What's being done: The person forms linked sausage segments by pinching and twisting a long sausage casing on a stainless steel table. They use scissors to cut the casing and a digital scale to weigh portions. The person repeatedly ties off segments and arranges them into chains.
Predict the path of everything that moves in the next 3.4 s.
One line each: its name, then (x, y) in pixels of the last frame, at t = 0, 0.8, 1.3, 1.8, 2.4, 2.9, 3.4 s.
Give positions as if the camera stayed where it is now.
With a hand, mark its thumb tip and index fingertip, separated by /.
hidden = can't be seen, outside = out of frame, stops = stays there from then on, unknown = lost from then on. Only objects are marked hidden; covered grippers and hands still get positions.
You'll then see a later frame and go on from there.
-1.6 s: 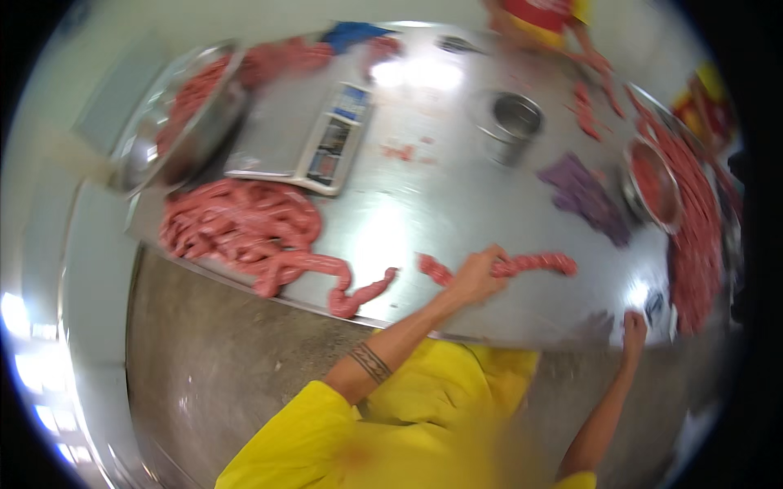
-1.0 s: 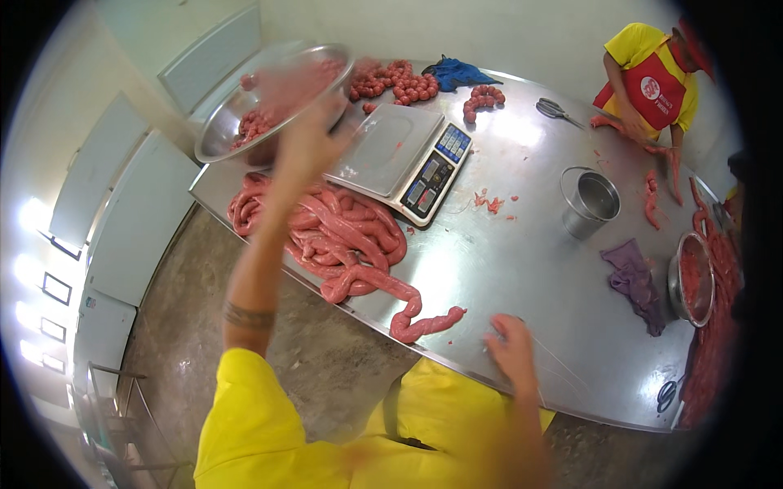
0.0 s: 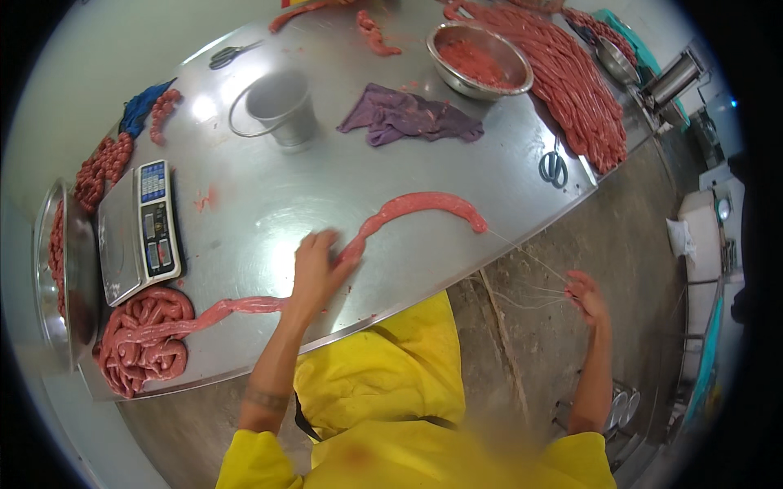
long pink stuffed sausage casing: (358, 242) (333, 237) (301, 255) (270, 280) (300, 279) (299, 256) (311, 257)
left hand: (353, 257)/(337, 237) (213, 316)/(211, 319) (280, 318)/(262, 308) (304, 296)/(298, 293) (281, 328)/(273, 318) (255, 323)/(246, 312) (268, 319)/(266, 309)
right hand: (568, 282)/(568, 270) (412, 203)/(415, 196) (363, 225)/(359, 204) (274, 299)/(265, 272) (353, 229)/(349, 203) (429, 215)/(419, 197) (260, 306)/(248, 283)

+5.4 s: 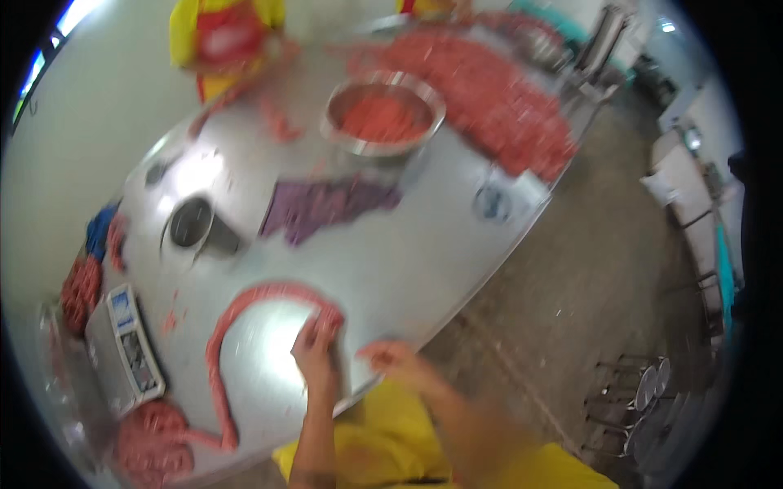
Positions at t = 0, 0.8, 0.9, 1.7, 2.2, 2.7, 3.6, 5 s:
long pink stuffed sausage casing: (220, 333) (207, 334) (207, 334) (207, 331) (206, 336) (227, 348) (246, 339) (244, 351)
thin white string: hidden (385, 314) (383, 315) (337, 336) (366, 316) (361, 302) (352, 275) (378, 307)
left hand: (333, 325)/(335, 312) (328, 319)/(333, 320) (328, 320)/(331, 320) (323, 327)/(319, 322) (310, 333)/(311, 331) (229, 395)/(217, 392) (324, 278)/(314, 256) (307, 265)/(301, 258)
right hand: (380, 333)/(372, 326) (434, 309)/(432, 315) (432, 310)/(430, 316) (352, 349)/(348, 341) (421, 307)/(415, 306) (325, 285)/(314, 262) (353, 250)/(357, 223) (467, 363)/(462, 352)

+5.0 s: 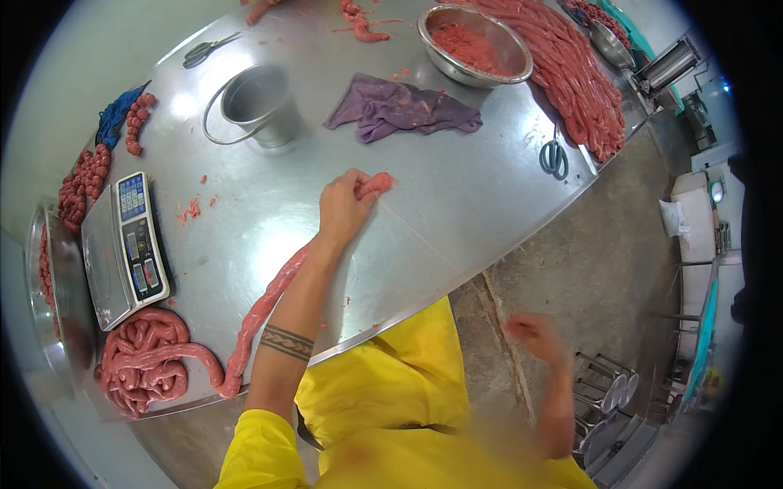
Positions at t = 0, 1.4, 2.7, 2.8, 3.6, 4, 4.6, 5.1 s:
long pink stuffed sausage casing: (281, 279) (261, 307) (246, 323) (248, 321) (254, 320) (252, 324) (254, 327) (256, 333)
thin white string: (434, 251) (449, 291) (439, 293) (445, 285) (392, 283) (481, 315) (489, 334) (496, 352)
left hand: (375, 192)/(367, 183) (367, 218)/(357, 213) (349, 216)/(349, 214) (348, 216)/(349, 214) (329, 217)/(322, 212) (345, 233)/(347, 230) (327, 238)/(311, 213) (350, 249)/(352, 242)
right hand: (510, 324)/(506, 312) (563, 357)/(559, 355) (533, 365)/(533, 364) (543, 355)/(542, 349) (421, 321)/(419, 287) (536, 362)/(532, 359) (338, 269)/(331, 232) (540, 384)/(535, 382)

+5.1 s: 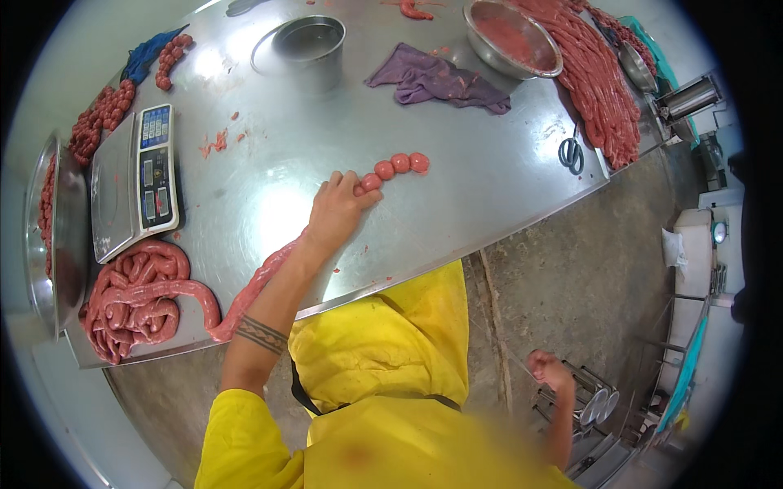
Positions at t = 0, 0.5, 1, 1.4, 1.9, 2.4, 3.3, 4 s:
long pink stuffed sausage casing: (263, 275) (261, 279) (274, 280) (255, 300) (275, 291) (277, 286) (295, 246) (293, 252)
thin white string: (495, 333) (426, 203) (439, 209) (447, 212) (519, 292) (495, 252) (458, 197) hidden
left hand: (373, 202)/(375, 195) (351, 211)/(342, 170) (370, 210)/(375, 204) (352, 225)/(354, 185) (356, 207)/(352, 197) (354, 222)/(348, 214) (377, 179)/(367, 186) (373, 183)/(367, 185)
right hand: (534, 371)/(530, 368) (434, 197)/(439, 166) (537, 382)/(532, 381) (519, 204)/(528, 184) (524, 349)/(515, 336) (470, 253)/(483, 225) (575, 233)/(577, 219) (528, 363)/(524, 358)

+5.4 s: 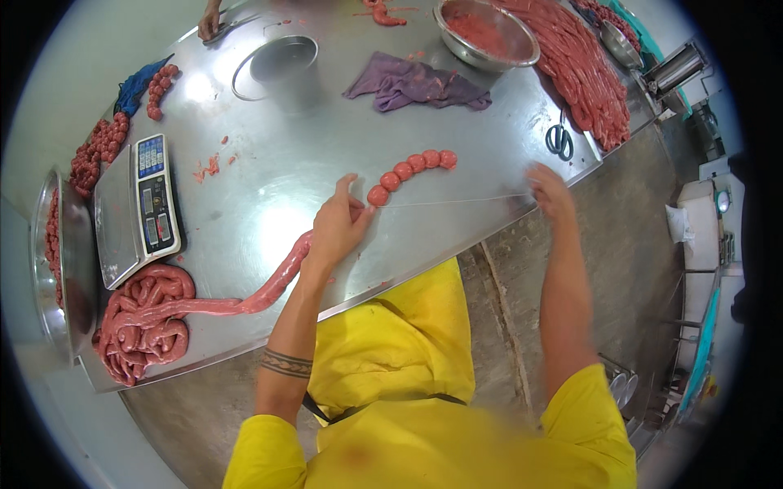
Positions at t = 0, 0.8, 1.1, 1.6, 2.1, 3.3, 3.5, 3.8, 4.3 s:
long pink stuffed sausage casing: (289, 267) (285, 272) (282, 275) (280, 276) (270, 294) (287, 226) (285, 237) (292, 229) (217, 340)
thin white string: (453, 202) (457, 197) (459, 195) (499, 270) (488, 286) hidden hidden (423, 219) (533, 294)
left hand: (365, 201)/(356, 186) (378, 197)/(373, 184) (359, 190)/(357, 195) (377, 196)/(371, 186) (274, 283)/(259, 253) (272, 278)/(263, 264) (273, 285)/(266, 268) (302, 270)/(280, 245) (380, 171)/(389, 156)
right hand: (528, 183)/(534, 163) (555, 321)/(559, 308) (468, 185)/(470, 159) (560, 333)/(556, 329) (579, 304)/(579, 298) (256, 265)/(242, 246) (318, 178)/(316, 161) (437, 235)/(447, 227) (559, 322)/(554, 317)

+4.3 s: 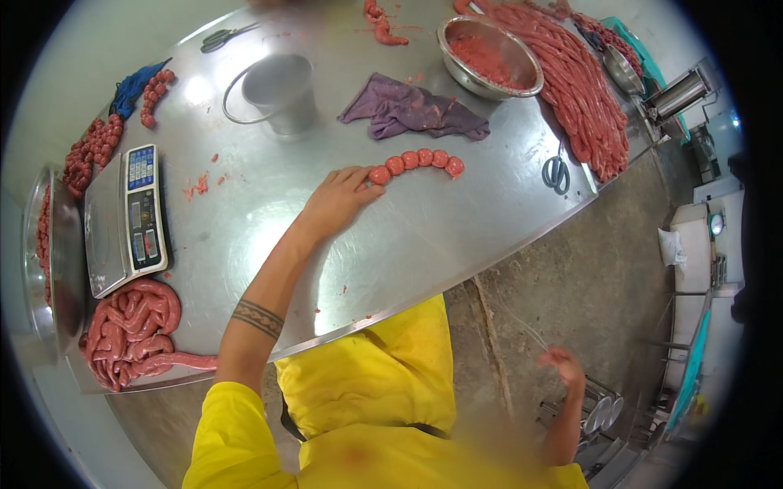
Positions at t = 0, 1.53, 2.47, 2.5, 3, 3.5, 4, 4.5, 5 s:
long pink stuffed sausage casing: (202, 362) (196, 362) (196, 365) (193, 365) (233, 346) (195, 361) (231, 352) (231, 353) (280, 260)
thin white string: (520, 324) hidden (480, 378) (479, 376) (464, 337) (444, 289) (420, 234) (533, 346) hidden
left hand: (371, 201)/(381, 185) (340, 227)/(349, 196) (331, 241)/(345, 229) (331, 241)/(346, 227) (322, 227)/(309, 199) (326, 236)/(332, 230) (308, 242)/(281, 199) (305, 232)/(298, 228) (295, 259)/(287, 224)
right hand: (544, 352)/(540, 347) (580, 235)/(581, 221) (550, 373)/(549, 365) (563, 355)/(565, 346) (330, 254)/(326, 218) (533, 407)/(529, 406) (434, 188)/(435, 176) (536, 375)/(530, 373) (546, 219)/(546, 208)

